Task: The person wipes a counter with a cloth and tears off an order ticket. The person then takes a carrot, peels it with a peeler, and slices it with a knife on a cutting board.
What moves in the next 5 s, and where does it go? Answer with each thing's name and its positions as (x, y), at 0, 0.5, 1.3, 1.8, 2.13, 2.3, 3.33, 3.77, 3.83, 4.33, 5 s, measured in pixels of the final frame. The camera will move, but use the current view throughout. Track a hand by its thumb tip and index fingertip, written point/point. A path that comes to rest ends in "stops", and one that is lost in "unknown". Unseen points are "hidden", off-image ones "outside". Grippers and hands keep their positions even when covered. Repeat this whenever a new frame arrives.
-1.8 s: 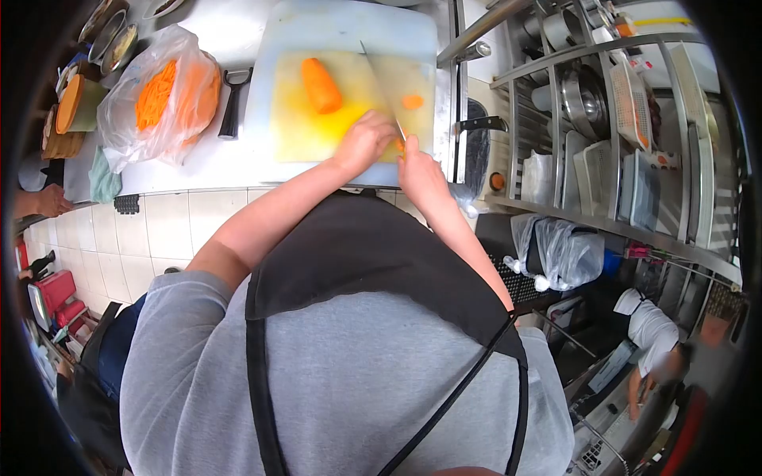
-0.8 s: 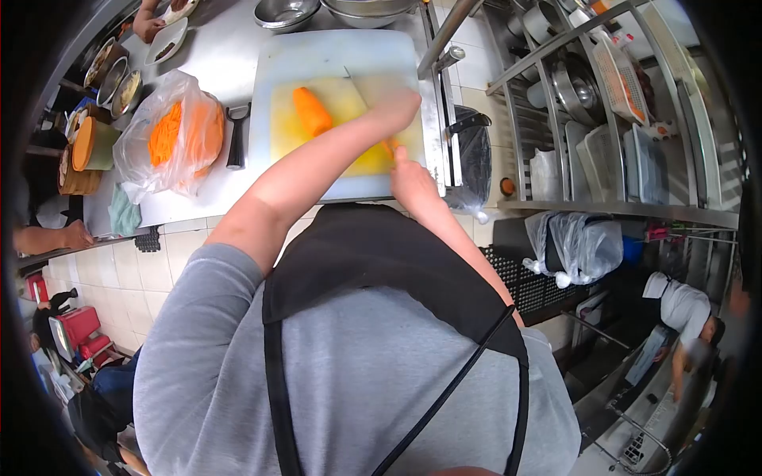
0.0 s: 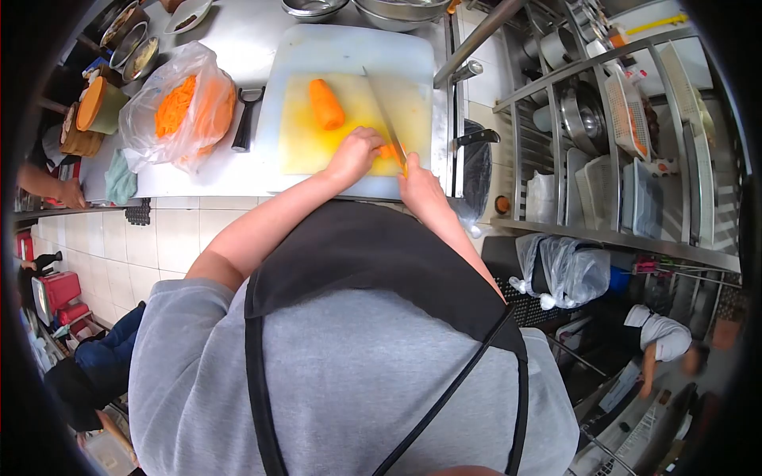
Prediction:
right hand: (402, 175)/(413, 167) (401, 174)/(409, 164) (403, 168)/(406, 156) (397, 170)/(408, 159) (397, 168)/(407, 157) (399, 176)/(409, 166) (394, 171)/(403, 159) (396, 172)/(403, 151) (399, 167)/(403, 141) (396, 163)/(401, 144) (395, 175)/(402, 160)

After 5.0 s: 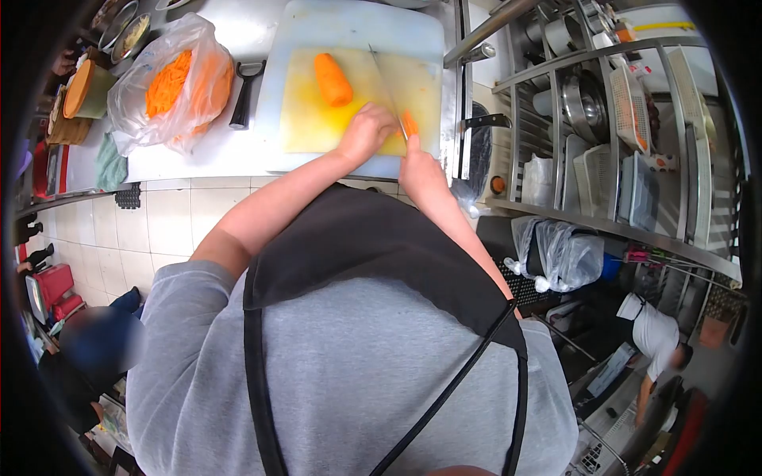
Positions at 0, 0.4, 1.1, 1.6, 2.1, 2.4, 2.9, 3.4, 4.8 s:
yellow-handled chef's knife: (394, 104) (393, 103) (387, 91) (392, 90) (383, 104) (384, 104) (422, 93) (452, 105) (457, 101)
bunch of thin carrot strips: (407, 125) (407, 124) (405, 120) (408, 118) (407, 118) (413, 125) (422, 130) (409, 142) hidden
left hand: (392, 128)/(393, 126) (390, 129)/(392, 126) (389, 127)/(392, 127) (391, 131)/(393, 126) (396, 120)/(399, 93) (411, 127)/(416, 112) (398, 104)/(398, 92) (404, 136)/(409, 133) (301, 56)/(305, 41)
right hand: (405, 156)/(413, 140) (403, 155)/(411, 138) (404, 146)/(409, 125) (406, 144)/(418, 129) (409, 149)/(423, 136) (408, 153)/(422, 138) (429, 149)/(454, 135) (445, 146)/(466, 137) (454, 146)/(472, 134)

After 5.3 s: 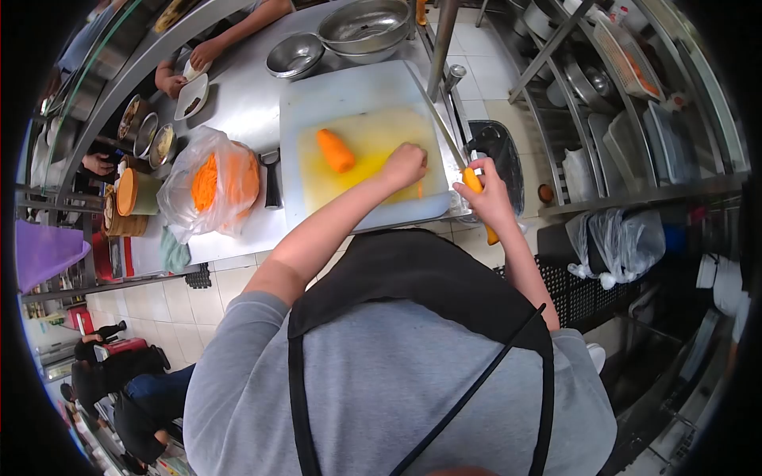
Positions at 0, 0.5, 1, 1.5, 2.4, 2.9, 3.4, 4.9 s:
yellow-handled chef's knife: (450, 143) (452, 142) (442, 136) (419, 135) (434, 131) (426, 142) (419, 152) (410, 172)
large peeled carrot piece: (335, 150) (335, 150) (335, 150) (335, 150) (335, 150) (335, 150) (335, 150) (372, 162)
left hand: (418, 170)/(416, 168) (418, 196)/(423, 190) (410, 165)/(415, 164) (418, 157)/(417, 157) (225, 150)/(218, 135) (416, 189)/(415, 183) (217, 166)/(215, 165) (372, 177)/(378, 151)
right hand: (457, 185)/(472, 171) (457, 176)/(467, 166) (458, 152)/(455, 160) (435, 148)/(433, 159) (445, 155)/(448, 152) unknown

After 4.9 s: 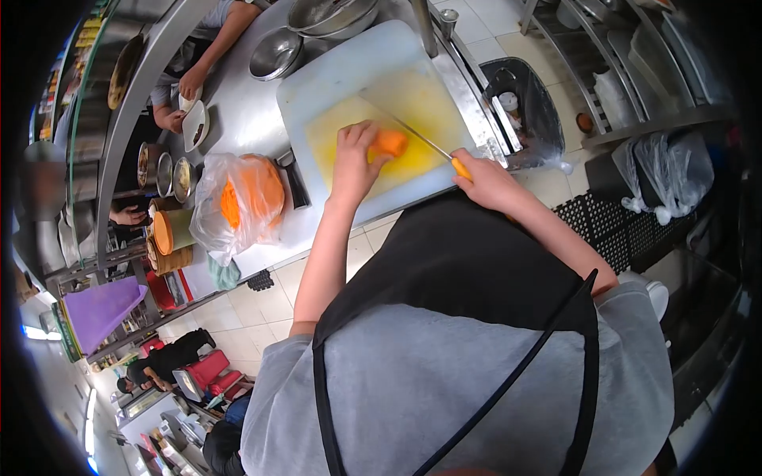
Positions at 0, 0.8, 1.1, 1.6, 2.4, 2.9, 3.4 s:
yellow-handled chef's knife: (426, 140) (436, 161) (426, 153) (427, 155) (422, 148) (430, 162) (421, 149)
right hand: (457, 178)/(459, 159) (475, 201)/(474, 182) (464, 189)/(467, 178) (464, 191)/(468, 180) (453, 180)/(457, 171) (467, 199)/(471, 188) (452, 183)/(456, 172)

